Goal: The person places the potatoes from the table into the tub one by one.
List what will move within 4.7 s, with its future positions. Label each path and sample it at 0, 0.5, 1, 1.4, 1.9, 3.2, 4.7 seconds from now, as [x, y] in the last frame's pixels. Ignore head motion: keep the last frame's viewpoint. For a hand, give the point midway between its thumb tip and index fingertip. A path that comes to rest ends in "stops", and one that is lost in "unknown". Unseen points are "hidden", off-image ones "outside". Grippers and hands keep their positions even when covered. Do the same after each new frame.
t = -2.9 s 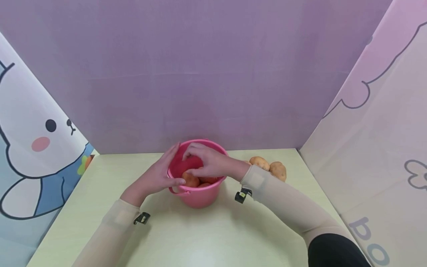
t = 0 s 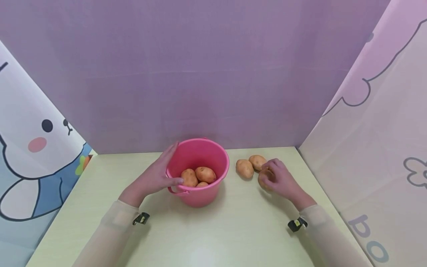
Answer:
light brown potato: [266, 182] [265, 180] [265, 180] [264, 181] [265, 179] [254, 167] [234, 153]
right hand: [261, 174] [260, 178] [259, 179] [258, 181] [258, 180] [246, 167] [225, 154]

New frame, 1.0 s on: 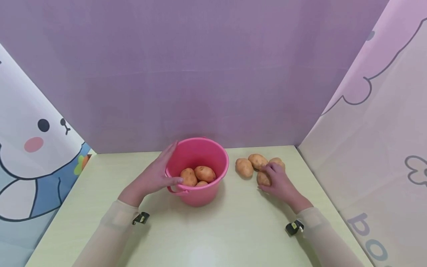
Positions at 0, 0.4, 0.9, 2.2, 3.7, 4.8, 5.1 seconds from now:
light brown potato: [265, 179] [263, 180] [264, 179] [254, 166] [234, 152] [213, 150] [209, 151]
right hand: [258, 179] [258, 180] [258, 179] [246, 166] [225, 153] [204, 153] [200, 155]

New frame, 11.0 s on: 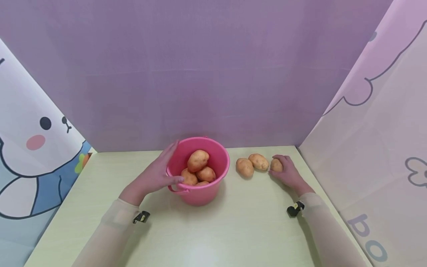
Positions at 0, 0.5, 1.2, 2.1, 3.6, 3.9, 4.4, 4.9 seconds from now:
light brown potato: [277, 166] [277, 165] [278, 164] [277, 159] [259, 154] [255, 152] [247, 148] [239, 146]
right hand: [270, 164] [271, 164] [272, 162] [271, 158] [252, 155] [247, 152] [238, 148] [229, 147]

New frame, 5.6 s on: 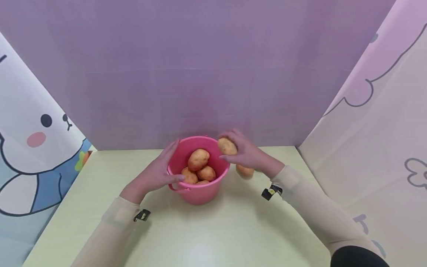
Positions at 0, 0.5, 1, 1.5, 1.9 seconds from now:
light brown potato: [228, 147] [220, 148] [215, 149] [212, 152] [210, 153]
right hand: [217, 149] [211, 150] [205, 152] [201, 154] [199, 156]

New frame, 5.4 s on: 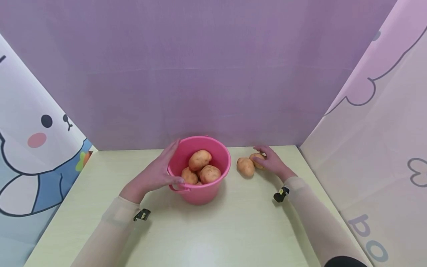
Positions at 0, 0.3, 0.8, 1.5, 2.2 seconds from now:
light brown potato: [258, 162] [258, 161] [257, 160] [257, 159] [257, 152]

